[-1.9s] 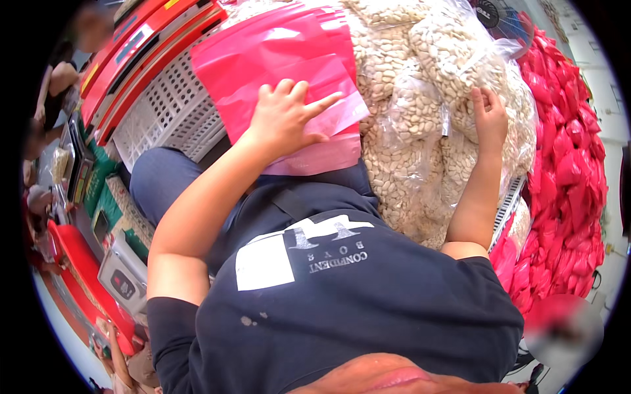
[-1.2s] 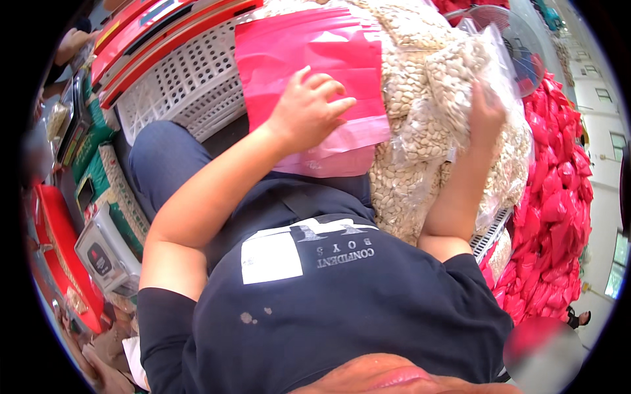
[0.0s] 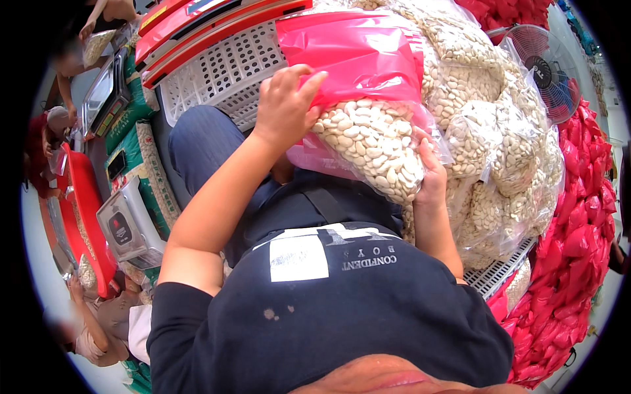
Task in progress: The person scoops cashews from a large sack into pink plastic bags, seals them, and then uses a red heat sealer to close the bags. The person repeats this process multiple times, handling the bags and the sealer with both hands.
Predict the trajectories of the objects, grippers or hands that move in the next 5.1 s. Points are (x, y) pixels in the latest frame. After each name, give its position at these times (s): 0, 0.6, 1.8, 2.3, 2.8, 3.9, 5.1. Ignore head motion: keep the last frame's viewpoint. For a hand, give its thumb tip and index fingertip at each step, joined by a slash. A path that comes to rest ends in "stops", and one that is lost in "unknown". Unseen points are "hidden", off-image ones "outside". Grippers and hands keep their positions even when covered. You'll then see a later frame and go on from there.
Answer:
pink plastic mailer bag: (353, 69) (348, 70) (349, 65) (378, 72) (430, 96) (375, 181) (350, 144)
left hand: (315, 104)/(323, 75) (311, 127)/(306, 104) (324, 148)/(317, 97) (343, 129)/(349, 97) (306, 24)/(352, 9) (315, 204)/(336, 200) (300, 146)/(300, 132)
right hand: (424, 139)/(410, 125) (426, 132)/(414, 121) (407, 112)/(411, 119) (447, 118)/(430, 118) (534, 135)/(532, 158) (456, 246)/(458, 255) (453, 178)/(446, 160)

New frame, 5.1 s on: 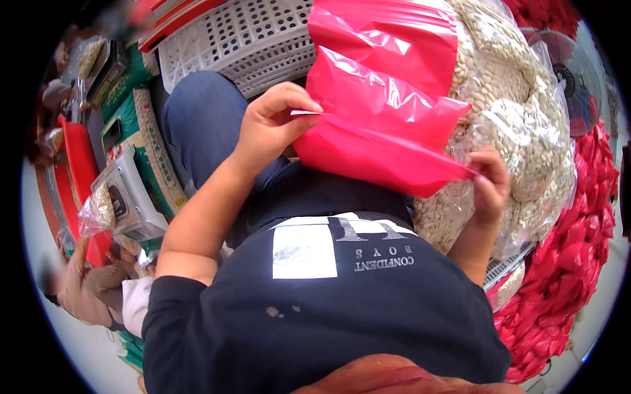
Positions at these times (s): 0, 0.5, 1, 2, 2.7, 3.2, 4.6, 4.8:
pink plastic mailer bag: (375, 128) (363, 124) (375, 124) (376, 124) (373, 122) (520, 159) hidden hidden
clear bag of pale seeds: hidden hidden hidden (540, 134) (540, 134) hidden (532, 125) (537, 119)
pink plastic mailer bag: (385, 39) (385, 39) (385, 39) (385, 39) (385, 39) (385, 39) (398, 62) (392, 65)
left hand: (316, 125)/(319, 109) (312, 113)/(294, 98) (312, 109)/(311, 101) (285, 69)/(289, 80) (281, 65)/(295, 73) (366, 116)/(373, 90) (385, 117)/(400, 103) (396, 109)/(405, 98)
right hand: (479, 180)/(473, 159) (308, 119)/(313, 108) (578, 207)/(573, 220) (453, 134)/(452, 140) (452, 113)/(446, 120) (579, 161)/(578, 156) (540, 121)/(548, 128) (558, 139)/(565, 132)

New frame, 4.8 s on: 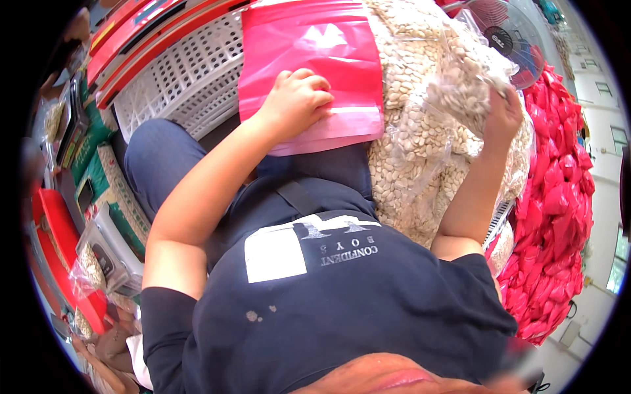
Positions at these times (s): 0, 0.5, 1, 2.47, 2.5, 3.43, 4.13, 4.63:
clear bag of pale seeds: (468, 79) (328, 126) (302, 138) (329, 123) (329, 123) hidden hidden hidden
pink plastic mailer bag: (311, 74) (300, 64) (306, 70) (312, 70) (312, 70) (323, 134) (317, 109) (313, 119)
left hand: (324, 112)/(329, 99) (322, 99)/(324, 85) (323, 77)/(322, 73) (300, 131)/(288, 96) (300, 129)/(288, 96) (225, 161)/(235, 128) (262, 168)/(269, 162) (269, 143)/(273, 134)
right hand: (492, 88)/(497, 79) (340, 174)/(359, 124) (359, 165)/(346, 143) (408, 98)/(401, 115) (407, 95)/(397, 112) (406, 159)/(395, 161) (383, 164)/(378, 158) (393, 152)/(395, 151)

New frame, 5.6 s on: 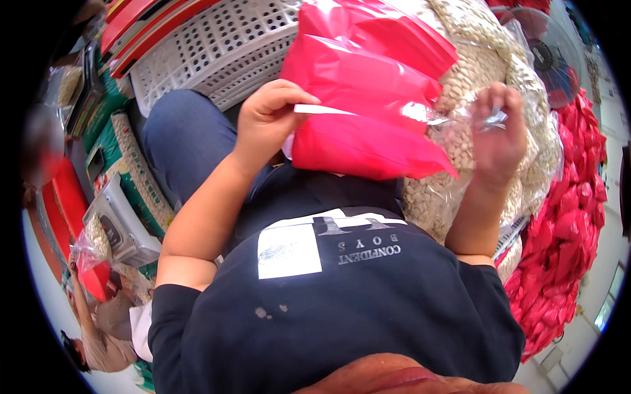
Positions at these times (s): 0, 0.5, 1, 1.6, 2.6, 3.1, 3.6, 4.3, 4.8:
pink plastic mailer bag: (360, 108) (362, 118) (371, 121) (359, 109) (619, 193) hidden hidden hidden hidden
clear bag of pale seeds: (516, 148) (516, 148) (516, 148) (516, 148) (516, 148) (521, 114) (491, 159) (401, 144) (371, 154)
pink plastic mailer bag: (380, 34) (380, 34) (380, 34) (380, 34) (377, 35) (368, 63) (358, 59) (358, 62) (364, 61)
left hand: (309, 109)/(311, 99) (298, 98)/(299, 98) (293, 95)/(292, 107) (284, 86)/(284, 84) (379, 92)/(394, 71) (358, 132)/(382, 102) (403, 117)/(413, 114) (347, 105)/(358, 99) (372, 89)/(378, 82)
right hand: (512, 107)/(505, 101) (462, 220)/(472, 210) (453, 132)/(451, 133) (423, 96)/(421, 111) (590, 217)/(587, 210) (519, 108)/(530, 111) (534, 159)/(526, 153) (421, 165)/(421, 175) (386, 139)/(382, 148)

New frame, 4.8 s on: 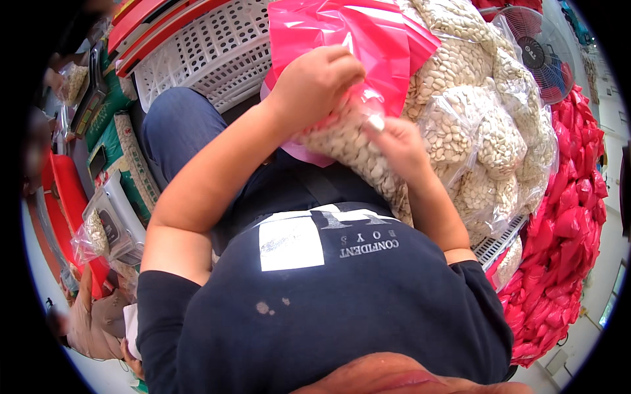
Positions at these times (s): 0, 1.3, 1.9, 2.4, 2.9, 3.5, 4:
clear bag of pale seeds: (355, 143) (345, 141) (385, 106) hidden hidden hidden hidden
pink plastic mailer bag: (345, 54) (335, 50) (392, 61) (421, 82) (363, 130) (358, 117) (350, 114)
left hand: (353, 80)/(358, 72) (298, 133)/(294, 83) (320, 38)/(341, 9) (274, 24)/(321, 5) (241, 167)/(269, 121) (287, 160)/(303, 151) (301, 116)/(303, 133)
right hand: (368, 127)/(365, 136) (396, 112)/(402, 127) (480, 90)/(456, 79) (532, 113)/(514, 89) (422, 182)/(426, 174) (396, 182)/(389, 170) (409, 165)/(409, 148)

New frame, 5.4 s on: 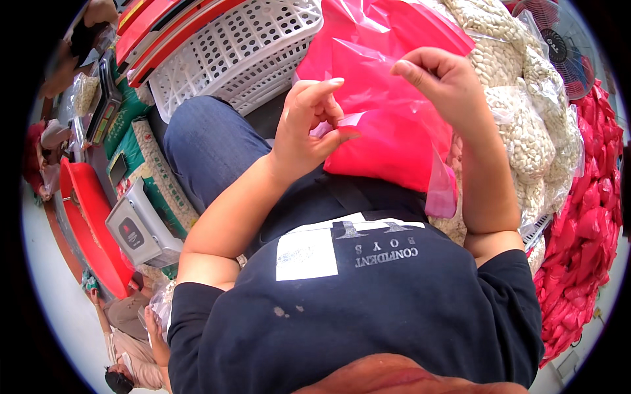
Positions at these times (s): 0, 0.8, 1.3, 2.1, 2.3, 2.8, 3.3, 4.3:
pink plastic mailer bag: (385, 128) (391, 120) (396, 123) (384, 121) (388, 120) (391, 124) (576, 133) hidden
pink plastic mailer bag: (394, 30) (394, 30) (394, 30) (394, 30) (394, 30) (394, 30) (357, 40) (353, 63)
left hand: (357, 133)/(340, 80) (341, 117)/(340, 106) (329, 111)/(327, 106) (334, 103)/(328, 107) (337, 99)/(328, 94) (329, 99)/(333, 104) (355, 131)/(382, 106) (404, 83)/(422, 59)
right hand: (395, 70)/(393, 74) (577, 147)/(570, 145) (464, 214)/(475, 194) (443, 123)/(448, 133) (447, 121)/(450, 128) (430, 118)/(427, 125) unknown

